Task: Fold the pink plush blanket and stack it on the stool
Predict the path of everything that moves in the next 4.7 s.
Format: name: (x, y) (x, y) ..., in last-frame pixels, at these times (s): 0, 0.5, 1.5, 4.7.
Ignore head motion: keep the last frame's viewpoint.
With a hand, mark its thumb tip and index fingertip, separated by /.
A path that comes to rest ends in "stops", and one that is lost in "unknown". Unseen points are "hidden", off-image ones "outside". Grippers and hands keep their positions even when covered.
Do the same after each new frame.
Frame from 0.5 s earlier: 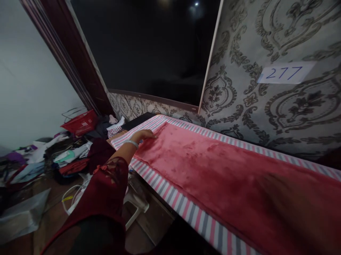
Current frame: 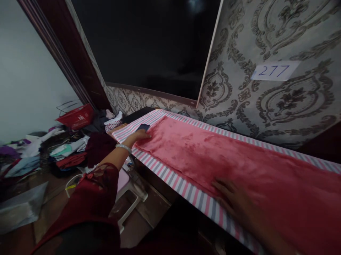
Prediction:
pink plush blanket: (250, 181) (252, 179) (239, 170) hidden
left hand: (152, 137)/(147, 137) (146, 139)/(144, 138) (148, 140)/(150, 135) (326, 225)/outside
right hand: (218, 196)/(212, 184) (222, 194)/(216, 191) (215, 177)/(211, 176) unknown

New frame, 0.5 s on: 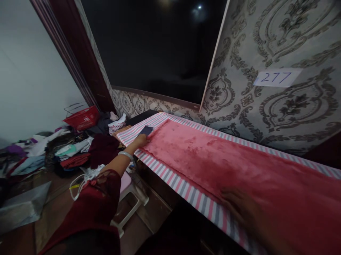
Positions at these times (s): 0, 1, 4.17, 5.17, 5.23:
pink plush blanket: (256, 184) (242, 175) hidden outside outside
left hand: (149, 141)/(147, 141) (151, 143)/(153, 137) (335, 234)/outside outside outside
right hand: (226, 198)/(219, 195) (218, 181)/(213, 179) unknown

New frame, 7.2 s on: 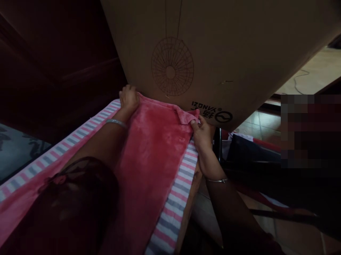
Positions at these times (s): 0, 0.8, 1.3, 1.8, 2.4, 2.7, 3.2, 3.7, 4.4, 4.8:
pink plush blanket: (133, 195) (79, 244) outside outside outside hidden hidden hidden hidden hidden
left hand: (140, 95)/(139, 93) (138, 159)/(139, 140) (109, 195)/(108, 171) (103, 244)/(104, 211) outside/(89, 222) outside/(24, 237) (21, 230)/(37, 220) outside outside outside
right hand: (191, 120)/(192, 113) (195, 123)/(194, 117) (194, 124)/(193, 122) (189, 113)/(189, 115) (179, 108)/(178, 114) (107, 226)/(92, 223) outside outside outside outside

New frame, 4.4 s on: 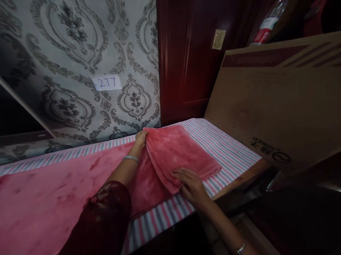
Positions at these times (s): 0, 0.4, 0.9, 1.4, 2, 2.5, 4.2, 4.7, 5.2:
pink plush blanket: (107, 174) (106, 175) (124, 174) (127, 170) (124, 170) (150, 165) (143, 180) (143, 180) (131, 189)
left hand: (151, 133)/(147, 133) (149, 136)/(147, 134) (172, 189)/(175, 170) (164, 157)/(167, 152) (176, 185)/(176, 183) (176, 131)/(176, 126) (166, 144)/(160, 137) (77, 222)/(74, 201) outside
right hand: (182, 184)/(170, 175) (178, 189)/(165, 179) (177, 179)/(169, 172) (193, 180)/(188, 174) (206, 174)/(203, 171) (206, 177)/(201, 172) unknown

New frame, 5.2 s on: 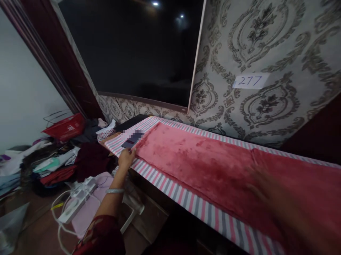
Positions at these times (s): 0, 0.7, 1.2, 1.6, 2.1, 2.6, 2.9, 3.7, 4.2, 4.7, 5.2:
pink plush blanket: (229, 177) (239, 179) (247, 180) (242, 177) (246, 180) (244, 180) (243, 180) (251, 182) stops
right hand: (243, 183)/(238, 168) (201, 171)/(200, 159) (217, 155)/(215, 151) unknown

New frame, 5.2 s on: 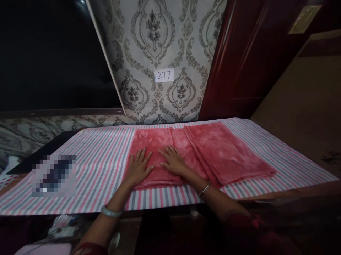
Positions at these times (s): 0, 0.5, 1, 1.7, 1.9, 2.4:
left hand: (153, 165)/(151, 153) (152, 164)/(151, 152) (151, 165)/(151, 153) (151, 165)/(151, 153) (152, 165)/(151, 152) (158, 168)/(157, 155)
right hand: (162, 161)/(161, 149) (198, 146)/(195, 140) unknown

